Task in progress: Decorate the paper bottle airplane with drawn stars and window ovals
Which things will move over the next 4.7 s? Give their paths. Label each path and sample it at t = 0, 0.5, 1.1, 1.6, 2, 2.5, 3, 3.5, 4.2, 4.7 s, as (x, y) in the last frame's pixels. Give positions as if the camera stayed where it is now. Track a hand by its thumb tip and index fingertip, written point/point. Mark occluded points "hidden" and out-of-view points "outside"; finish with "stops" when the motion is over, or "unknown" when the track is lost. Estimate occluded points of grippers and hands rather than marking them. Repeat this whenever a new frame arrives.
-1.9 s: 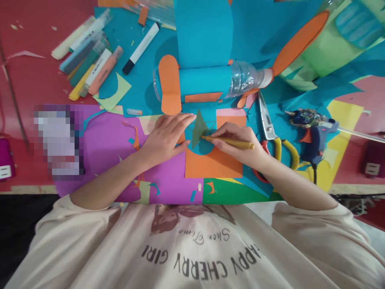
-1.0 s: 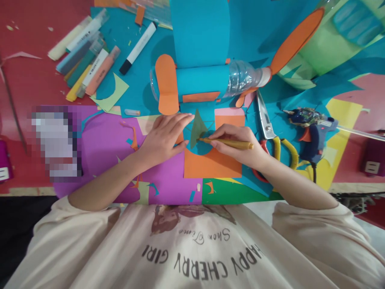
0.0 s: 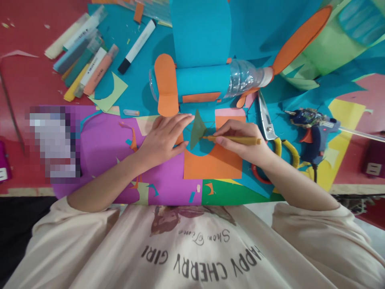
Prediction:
right hand: (211, 140)/(215, 142) (210, 142)/(214, 143) (211, 140)/(215, 141) (212, 138)/(217, 141) (213, 138)/(220, 141) (214, 138)/(220, 141) (213, 138)/(220, 141) (213, 135)/(219, 138) (215, 133)/(222, 137) (217, 138)/(223, 142)

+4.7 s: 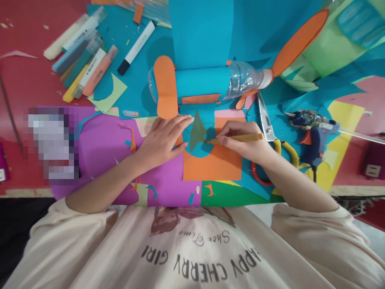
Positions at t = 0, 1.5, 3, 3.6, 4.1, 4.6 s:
yellow marker pen: (236, 139) (237, 134) (239, 135) (240, 134) (238, 133) (243, 131)
right hand: (216, 139)/(222, 144) (217, 132)/(221, 137) (221, 136)/(225, 144) (220, 135)/(225, 142) (217, 132)/(225, 137) (224, 132)/(227, 139)

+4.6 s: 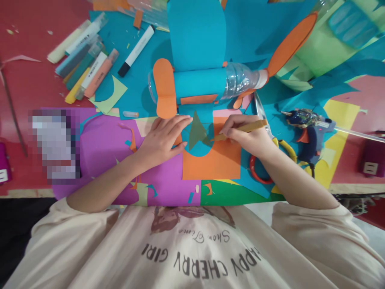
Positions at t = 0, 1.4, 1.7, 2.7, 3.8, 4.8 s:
yellow marker pen: (241, 130) (240, 133) (240, 132) (242, 128) (231, 130) (232, 130)
left hand: (184, 140)/(192, 120) (185, 140)/(191, 120) (185, 140)/(191, 121) (184, 140)/(191, 121) (183, 142)/(198, 134) (184, 142)/(198, 134)
right hand: (222, 131)/(225, 138) (223, 136)/(227, 143) (225, 135)/(227, 142) (220, 125)/(221, 132) (215, 130)/(211, 129) (217, 130)/(213, 131)

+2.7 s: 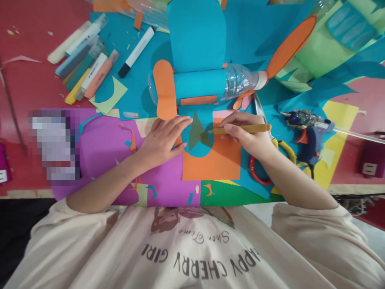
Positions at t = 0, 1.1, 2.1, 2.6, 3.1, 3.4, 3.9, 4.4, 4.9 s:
yellow marker pen: (242, 129) (231, 131) (232, 131) (233, 130) (234, 129) (233, 132) (235, 129) stops
left hand: (184, 141)/(191, 121) (183, 143)/(198, 135) stops
right hand: (220, 126)/(221, 133) (215, 131)/(211, 130) (217, 131)/(213, 132) (219, 129)/(214, 130) (220, 127)/(215, 130) (218, 130)/(215, 133) (221, 127)/(218, 130) (219, 130)/(216, 135) (223, 128)/(221, 131)

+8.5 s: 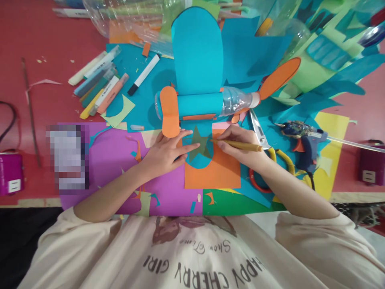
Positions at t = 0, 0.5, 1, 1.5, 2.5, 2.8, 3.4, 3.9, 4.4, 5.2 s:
yellow marker pen: (237, 144) (234, 146) (232, 145) (234, 145) (239, 143) (239, 143) (231, 151) (246, 143) (224, 148) (223, 148)
bottle airplane with blue and orange paper: (202, 105) (203, 105) (202, 104) (203, 104) (202, 104) (202, 104) (207, 103) (211, 104) stops
left hand: (185, 152)/(198, 146) (185, 152)/(199, 146) (185, 151)/(199, 146) (185, 152)/(199, 146) (185, 151)/(199, 145) (185, 152)/(199, 146) (193, 161)/(197, 145) stops
right hand: (216, 144)/(222, 145) (213, 146)/(217, 147) (212, 144)/(217, 146) (215, 143)/(219, 146) (219, 140)/(223, 143) (218, 140)/(223, 142) (211, 151)/(206, 143) (230, 138)/(223, 138) (211, 150)/(205, 146) (210, 151)/(203, 147)

